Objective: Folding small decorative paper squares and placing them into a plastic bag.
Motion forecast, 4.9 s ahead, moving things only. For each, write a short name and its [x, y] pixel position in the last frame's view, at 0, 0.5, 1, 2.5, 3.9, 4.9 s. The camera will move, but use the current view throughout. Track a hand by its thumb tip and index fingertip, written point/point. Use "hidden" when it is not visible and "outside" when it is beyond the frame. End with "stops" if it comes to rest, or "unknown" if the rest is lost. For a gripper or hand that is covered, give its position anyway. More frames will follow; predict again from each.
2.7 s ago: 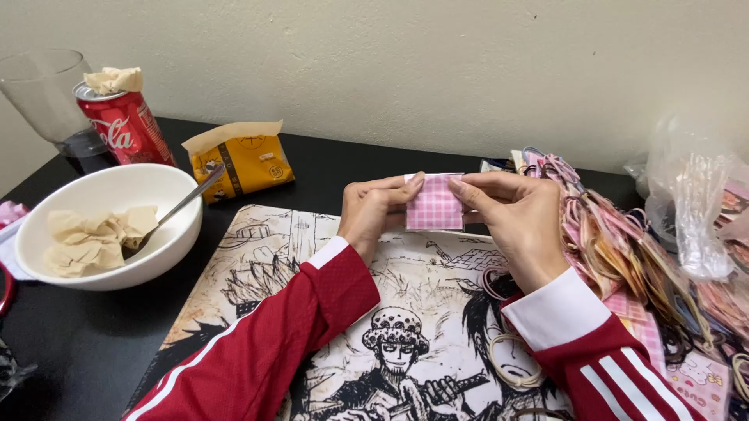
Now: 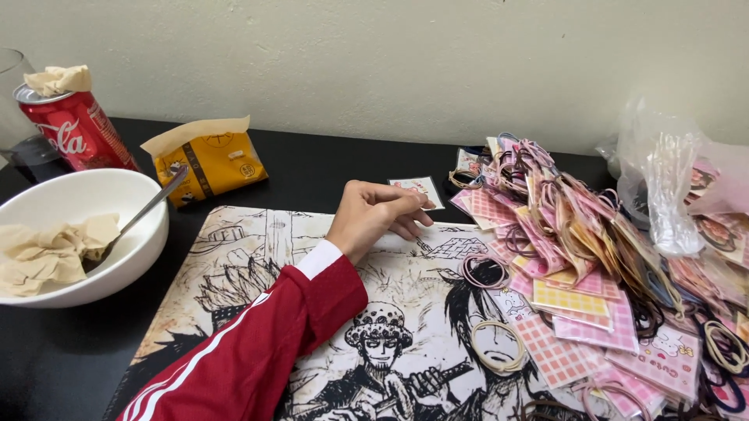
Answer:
yellow gingham card packet: hidden hidden hidden [418, 206] [428, 208] [427, 223]

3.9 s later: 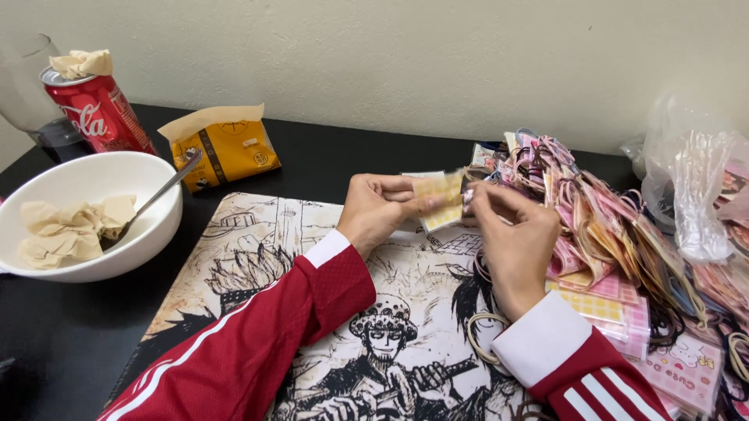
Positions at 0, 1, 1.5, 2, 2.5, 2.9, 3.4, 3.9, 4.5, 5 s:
yellow gingham card packet: [440, 201] [439, 217] [434, 206] [426, 182] [417, 207] [416, 207] [420, 209] [421, 211] stops
pink hair ties: [495, 268] [495, 268] [495, 268] [495, 268] [495, 268] [490, 261] [461, 201] [466, 207] stops
left hand: [446, 204]/[443, 183] [443, 208]/[446, 184] [439, 204]/[443, 177] [444, 188]/[437, 189] [459, 198]/[448, 192] [454, 199]/[442, 183] [456, 206]/[444, 184] [462, 212]/[449, 190] [461, 211]/[450, 183] [464, 218]/[452, 185]
right hand: [477, 191]/[473, 181] [475, 193]/[470, 185] [480, 190]/[476, 184] [470, 187]/[467, 179] [488, 226]/[483, 211] [489, 259]/[497, 255] [455, 196]/[454, 182] [460, 195]/[472, 190] [455, 197]/[470, 194] [448, 194]/[461, 198]

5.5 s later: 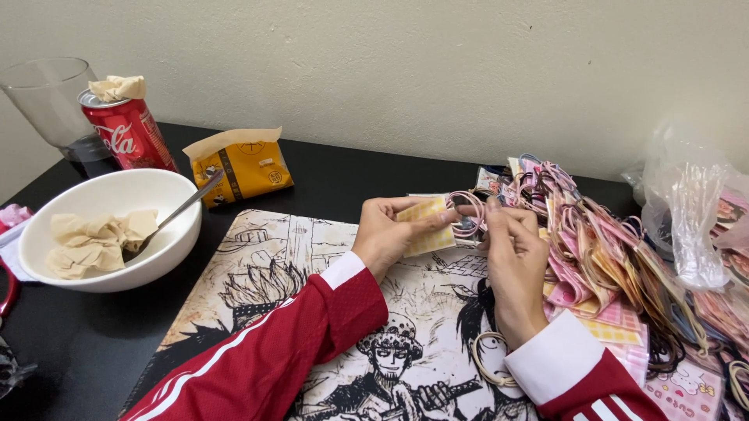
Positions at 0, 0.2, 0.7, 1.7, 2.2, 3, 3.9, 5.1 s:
yellow gingham card packet: [426, 226] [428, 225] [444, 214] [443, 218] [455, 216] [457, 216] [451, 230] [456, 222]
pink hair ties: [465, 215] [466, 210] [486, 209] [478, 216] [484, 216] hidden hidden hidden
right hand: [488, 204]/[467, 222] [466, 211]/[457, 213] [468, 214]/[472, 208] [457, 218]/[458, 214] [456, 219]/[457, 211] [442, 218]/[441, 218] [473, 213]/[497, 188] [497, 206]/[490, 209]

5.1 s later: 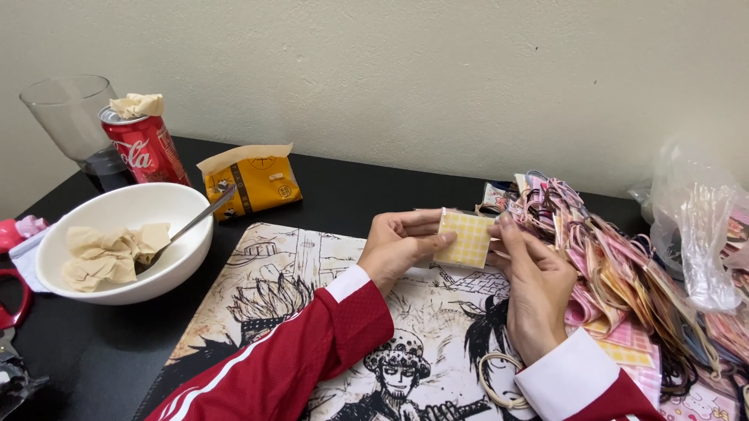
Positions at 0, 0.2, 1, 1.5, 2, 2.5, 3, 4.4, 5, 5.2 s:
yellow gingham card packet: [463, 239] [465, 240] [465, 240] [464, 242] [459, 247] [461, 246] [455, 238] [712, 292] hidden hidden
clear plastic bag: [703, 230] [703, 230] [703, 230] [703, 230] [703, 230] [703, 230] [703, 230] [703, 230] [703, 230] outside
left hand: [454, 238]/[452, 214] [456, 244]/[455, 215] [455, 241]/[450, 213] [461, 224]/[457, 216] [465, 234]/[454, 226] [461, 223]/[455, 223] [450, 213]/[450, 209] [454, 210]/[466, 226] [743, 283]/[661, 281] [728, 250]/[712, 230]
right hand: [504, 224]/[497, 226] [498, 228]/[499, 223] [497, 231]/[501, 222] [486, 223]/[496, 222] [483, 227]/[490, 225] [486, 229]/[505, 216] [482, 232]/[486, 224] [748, 291]/[725, 279] outside outside

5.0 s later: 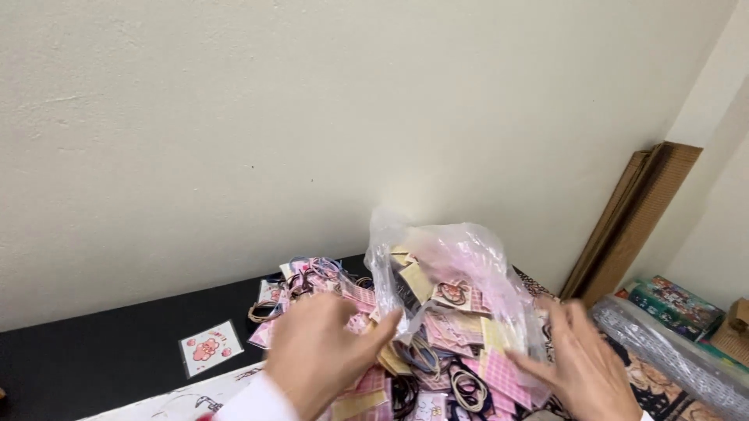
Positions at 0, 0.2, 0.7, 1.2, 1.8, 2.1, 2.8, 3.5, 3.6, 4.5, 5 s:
clear plastic bag: [456, 281] [471, 281] [501, 234] [216, 339] stops
yellow gingham card packet: hidden hidden hidden hidden hidden hidden [171, 325] [175, 331] [188, 337] [159, 358] [166, 362]
pink hair ties: hidden hidden hidden hidden hidden hidden hidden hidden hidden [303, 279] [282, 272]
left hand: [397, 314]/[355, 335] [400, 287]/[391, 275] [414, 111]/[413, 114] [318, 226]/[289, 257] [240, 379]/[232, 342] [235, 377]/[227, 339] [183, 334]/[195, 335] [175, 343]/[201, 350] [175, 347]/[201, 343] [179, 342]/[176, 336] [185, 352]/[177, 339]
right hand: [507, 354]/[530, 318] [545, 318]/[540, 320] [619, 150]/[615, 153] [517, 390]/[510, 357] [386, 335]/[402, 322] [398, 365]/[396, 335] [190, 324]/[199, 298] [195, 339]/[191, 334] [209, 330]/[204, 324] [305, 285]/[316, 276] [275, 263]/[285, 261]

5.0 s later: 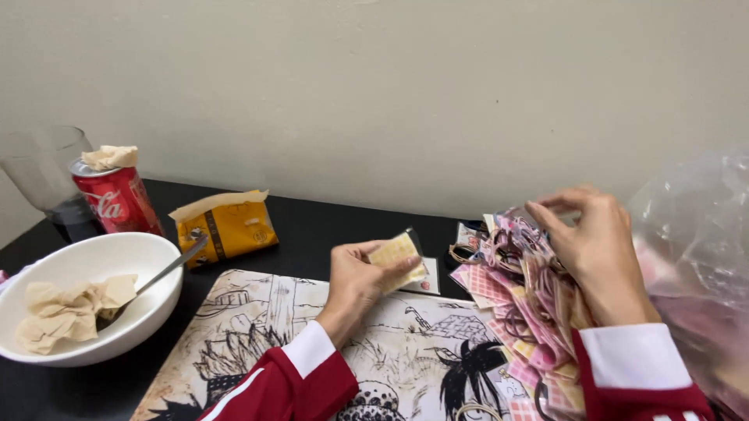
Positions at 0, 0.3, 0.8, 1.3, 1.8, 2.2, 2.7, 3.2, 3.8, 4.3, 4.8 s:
yellow gingham card packet: [398, 260] [399, 257] [400, 257] [403, 261] [397, 260] [395, 255] [405, 259] [409, 250] [403, 239] [427, 262] [408, 266]
pink hair ties: [527, 216] [440, 223] [439, 265] [444, 250] [434, 246] [425, 239] [434, 248] hidden hidden hidden hidden
left hand: [419, 258]/[406, 244] [423, 261]/[407, 237] [423, 264]/[409, 236] [431, 270]/[417, 243] [428, 263]/[415, 241] [422, 256]/[411, 238] [434, 270]/[422, 236] [417, 253]/[408, 241] [412, 244]/[401, 230] [426, 254]/[421, 238] [417, 249]/[412, 234]
right hand: [525, 205]/[531, 205] [445, 202]/[439, 204] [425, 247]/[428, 232] [426, 241]/[436, 219] [416, 242]/[422, 221] [431, 229]/[433, 220] [423, 251]/[422, 245] [421, 248]/[420, 244] [414, 259]/[414, 244] [439, 250]/[456, 198] [423, 247]/[428, 237]

